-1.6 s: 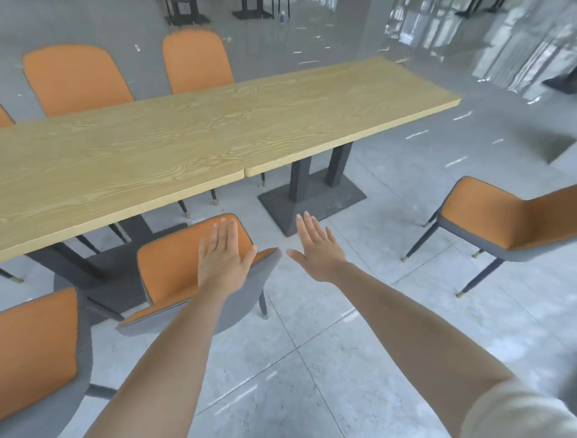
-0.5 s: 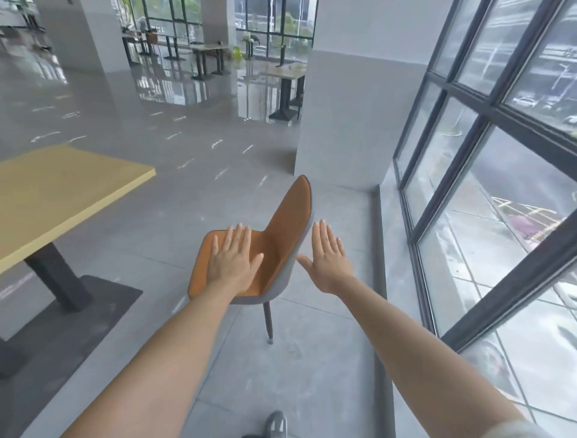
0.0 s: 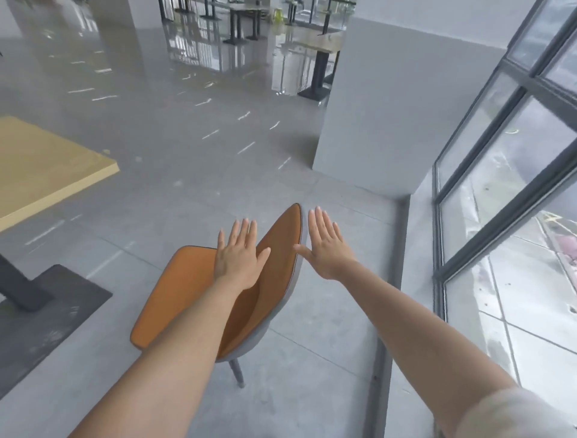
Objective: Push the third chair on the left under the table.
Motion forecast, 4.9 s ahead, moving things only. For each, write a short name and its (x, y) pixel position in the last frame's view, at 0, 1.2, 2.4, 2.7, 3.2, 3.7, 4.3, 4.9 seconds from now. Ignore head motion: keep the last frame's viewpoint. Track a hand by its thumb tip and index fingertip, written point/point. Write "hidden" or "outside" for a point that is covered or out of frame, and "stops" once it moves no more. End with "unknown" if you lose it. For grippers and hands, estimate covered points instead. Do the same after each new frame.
orange chair with grey back: (248, 303) (221, 297) (167, 321) (163, 321) (127, 324) (131, 313) (122, 313) (67, 325)
left hand: (266, 243)/(252, 216) (280, 281)/(273, 262) (120, 369)/(127, 353) (118, 367)/(123, 355) (73, 372)/(79, 360) (103, 338)/(112, 326) unknown
right hand: (295, 242)/(312, 210) (307, 240)/(297, 238) (218, 310)/(209, 309) (232, 324)/(205, 310) (160, 295)/(152, 301) (177, 267)/(168, 277) (173, 261)/(159, 267) (116, 275)/(100, 282)

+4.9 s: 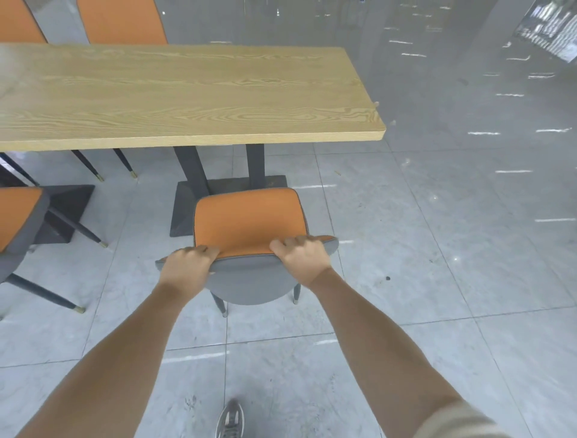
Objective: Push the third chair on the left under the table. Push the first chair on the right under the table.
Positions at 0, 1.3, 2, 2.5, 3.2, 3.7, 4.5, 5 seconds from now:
orange chair with grey back: (251, 246) (245, 228) (243, 226) (251, 214) (251, 214) (251, 214) hidden hidden
left hand: (194, 302)/(205, 269) (197, 278)/(201, 248) (198, 239)/(196, 225) (214, 206)/(209, 173) (319, 134)/(319, 92) (455, 75)/(436, 51) (428, 23)/(421, 2) outside
right hand: (301, 264)/(286, 257) (291, 261)/(279, 234) (279, 259)/(273, 230) (257, 215)/(279, 185) (378, 156)/(421, 126) (494, 94)/(530, 65) (462, 13)/outside outside

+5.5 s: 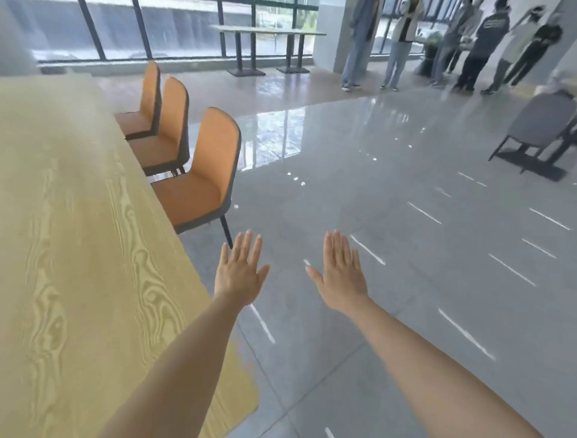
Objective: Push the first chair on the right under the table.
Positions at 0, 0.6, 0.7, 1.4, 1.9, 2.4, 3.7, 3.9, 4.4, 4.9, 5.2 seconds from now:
orange chair with grey back: (203, 179) (203, 179) (203, 179) (203, 179) (203, 179) (203, 175) (239, 239) (242, 254) (239, 270) (231, 263) (224, 261)
left hand: (268, 260)/(257, 229) (266, 170)/(249, 154) (267, 155)/(250, 141) (241, 109)/(224, 101) (236, 121)/(217, 114) (233, 129)/(224, 129) (290, 176)/(282, 177) (295, 184)/(287, 184) (296, 192)/(285, 191) (287, 182)/(273, 179) (281, 179)/(269, 176)
right hand: (310, 262)/(330, 231) (294, 158)/(293, 138) (293, 141)/(293, 122) (247, 100)/(241, 86) (232, 116)/(213, 104) (221, 121)/(214, 122) (275, 160)/(274, 156) (275, 167)/(275, 165) (277, 174)/(273, 175) (270, 163)/(264, 166) (267, 161)/(261, 163)

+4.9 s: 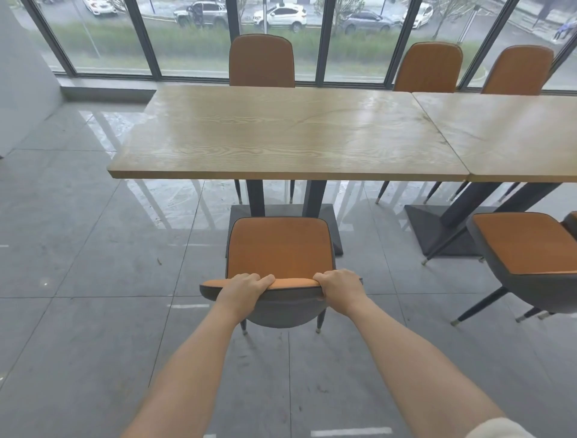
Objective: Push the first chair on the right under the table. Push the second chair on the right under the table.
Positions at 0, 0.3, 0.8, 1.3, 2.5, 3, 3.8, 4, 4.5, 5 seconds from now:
orange chair with grey back: (530, 260) (530, 260) (530, 260) (530, 260) (530, 260) (530, 260) (529, 263) (526, 268) (503, 275) (458, 268)
left hand: (256, 287)/(274, 270) (271, 285)/(287, 269) (285, 295)/(302, 274) (361, 292)/(349, 248) outside outside outside outside outside outside
right hand: (317, 285)/(318, 277) (331, 288)/(329, 277) (348, 295)/(346, 277) (373, 282)/(389, 246) outside outside outside outside outside outside

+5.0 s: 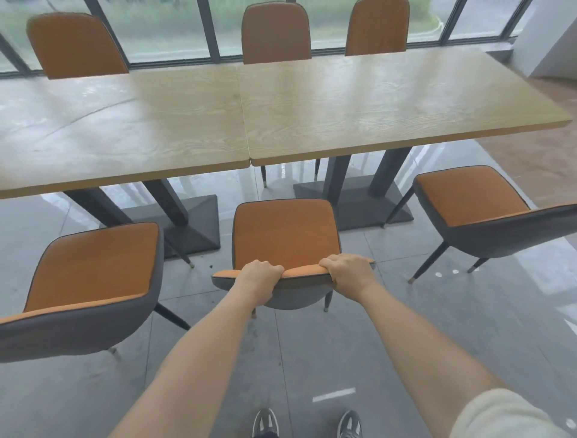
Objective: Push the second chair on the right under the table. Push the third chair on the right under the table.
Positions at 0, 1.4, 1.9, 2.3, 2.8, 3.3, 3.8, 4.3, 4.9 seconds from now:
orange chair with grey back: (287, 255) (262, 257) (262, 255) (262, 250) stops
orange chair with grey back: (487, 215) (487, 215) (487, 215) (487, 215) (487, 215) (487, 215) (487, 215) (479, 210) (471, 222)
left hand: (264, 277)/(272, 273) (226, 283)/(236, 276) (243, 293)/(246, 256) (299, 240)/(291, 201) (484, 221)/(482, 175) outside outside outside outside
right hand: (333, 285)/(329, 277) (286, 274)/(284, 262) (279, 287)/(281, 244) (322, 243)/(340, 206) (517, 233)/(557, 192) outside outside outside outside

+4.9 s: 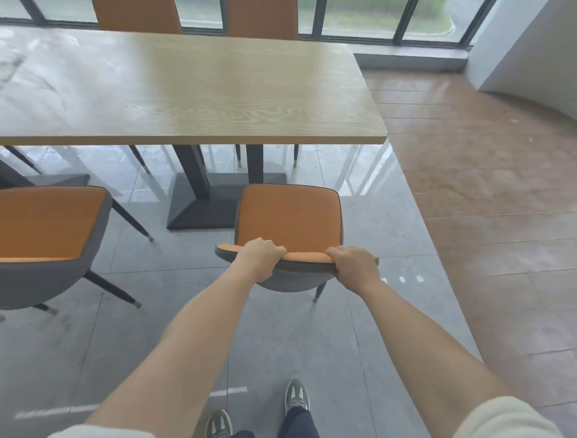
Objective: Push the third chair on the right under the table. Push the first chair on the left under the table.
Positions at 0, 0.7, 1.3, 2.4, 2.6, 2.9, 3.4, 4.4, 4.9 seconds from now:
orange chair with grey back: (290, 237) (231, 242) (222, 242) (197, 225) (197, 225) (197, 225) hidden hidden hidden
left hand: (264, 254)/(274, 251) (162, 268)/(176, 264) (137, 269)/(156, 264) (372, 115)/(365, 69) (411, 88)/(409, 44) (438, 40)/(434, 5) outside outside outside
right hand: (338, 260)/(328, 253) (244, 264)/(237, 262) (208, 271)/(213, 258) (419, 129)/(464, 85) (457, 100)/(501, 60) (471, 48)/(505, 12) outside outside outside

